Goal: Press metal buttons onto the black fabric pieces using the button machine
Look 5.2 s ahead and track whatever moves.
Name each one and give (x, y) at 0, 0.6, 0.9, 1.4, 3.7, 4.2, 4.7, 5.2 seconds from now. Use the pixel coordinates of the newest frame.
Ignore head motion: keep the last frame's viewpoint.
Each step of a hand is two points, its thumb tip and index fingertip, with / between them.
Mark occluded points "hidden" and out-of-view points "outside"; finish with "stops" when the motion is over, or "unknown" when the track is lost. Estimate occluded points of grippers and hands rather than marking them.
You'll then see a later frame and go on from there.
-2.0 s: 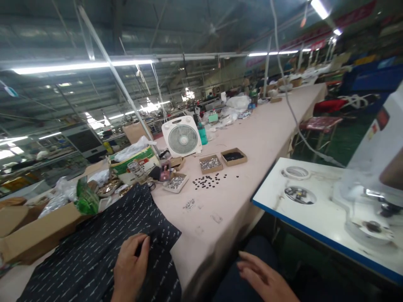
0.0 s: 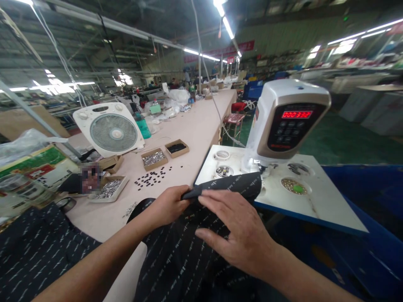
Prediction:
black patterned fabric piece: (189, 235) (198, 257) (199, 261) (204, 260) hidden hidden (230, 246) (228, 286)
small black metal button: hidden hidden hidden hidden (153, 183) (154, 182) (173, 202) (207, 237)
left hand: (187, 202)/(193, 203) (195, 243)/(197, 236) (197, 242)/(200, 239) (201, 240)/(200, 237) unknown
right hand: (201, 228)/(200, 202) (213, 223)/(211, 228) (211, 233)/(214, 233) (208, 226)/(214, 230) (154, 184)/(155, 184) (156, 183)/(155, 186) (220, 223)/(218, 223) (232, 262)/(229, 257)

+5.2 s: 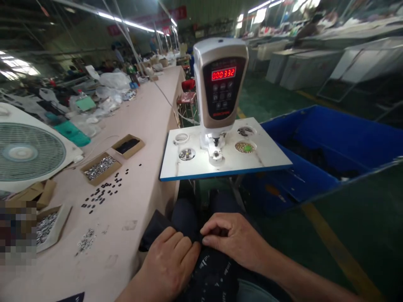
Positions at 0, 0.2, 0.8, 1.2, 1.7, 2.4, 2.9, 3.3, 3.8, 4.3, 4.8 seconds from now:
black patterned fabric piece: (205, 264) (203, 265) (200, 270) (199, 273) (197, 274) (202, 272) (204, 273) (207, 279) stops
small black metal button: (176, 229) (200, 240) (199, 243) (197, 245) hidden hidden hidden hidden hidden hidden hidden
left hand: (192, 249)/(199, 249) (188, 254)/(198, 248) (185, 257)/(194, 252) (185, 257)/(194, 252) (185, 253)/(196, 252) (187, 249)/(189, 255) (194, 246)/(186, 254) (202, 257)/(191, 261) (204, 261)/(196, 261) (204, 257)/(196, 260) (204, 261)/(194, 266)
right hand: (204, 240)/(200, 237) (202, 245)/(199, 239) (204, 242)/(195, 227) (202, 244)/(189, 230) (208, 257)/(193, 232) (211, 252)/(190, 233) (210, 244)/(191, 233) (207, 248)/(192, 232) (205, 252)/(192, 233) (205, 252)/(191, 233) (207, 260)/(189, 234)

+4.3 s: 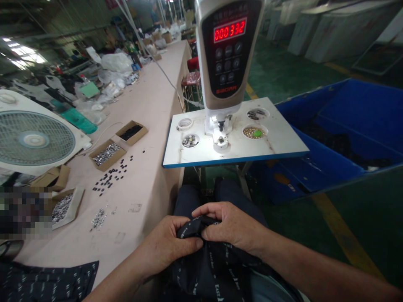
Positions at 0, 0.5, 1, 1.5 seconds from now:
black patterned fabric piece: (205, 262) (204, 264) (203, 265) (199, 254)
left hand: (203, 243)/(195, 243) (202, 246)/(193, 249) (200, 246)/(188, 249) (199, 236)/(197, 239)
right hand: (204, 237)/(191, 219) (205, 245)/(188, 220) (206, 239)/(188, 218) (201, 233)/(192, 210)

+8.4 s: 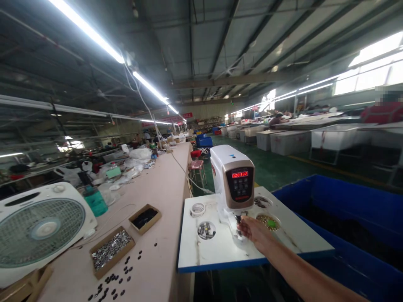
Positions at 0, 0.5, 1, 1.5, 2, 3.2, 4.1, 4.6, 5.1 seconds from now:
black patterned fabric piece: hidden hidden outside (262, 293) (251, 275) (246, 271) (250, 278) (252, 277) (258, 279)

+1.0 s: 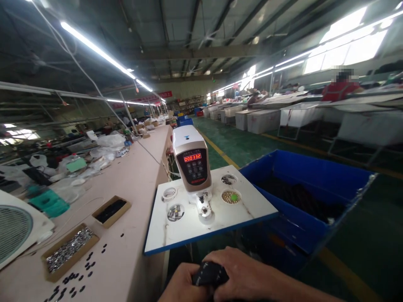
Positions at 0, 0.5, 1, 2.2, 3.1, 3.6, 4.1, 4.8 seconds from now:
black patterned fabric piece: (210, 279) (213, 258) (209, 243) (205, 241) (209, 246) (211, 245) stops
left hand: (217, 295)/(207, 298) (211, 237)/(205, 240) (206, 214)/(205, 217) (206, 206)/(206, 205) (202, 211)/(201, 213) (200, 211)/(198, 215) stops
right hand: outside/(207, 277) (211, 231)/(212, 235) (207, 210)/(211, 213) (203, 204)/(202, 202) (205, 204)/(202, 202) (206, 204)/(206, 206) (207, 203)/(208, 202) (208, 203)/(209, 203)

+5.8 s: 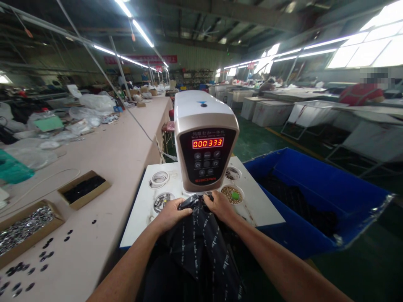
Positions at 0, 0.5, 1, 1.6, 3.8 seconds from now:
black patterned fabric piece: (201, 247) (198, 245) (199, 248) (192, 246) hidden
right hand: (205, 195)/(204, 197) (206, 196)/(206, 198) (200, 207)/(200, 197) (195, 199)/(198, 205) (200, 199)/(201, 201)

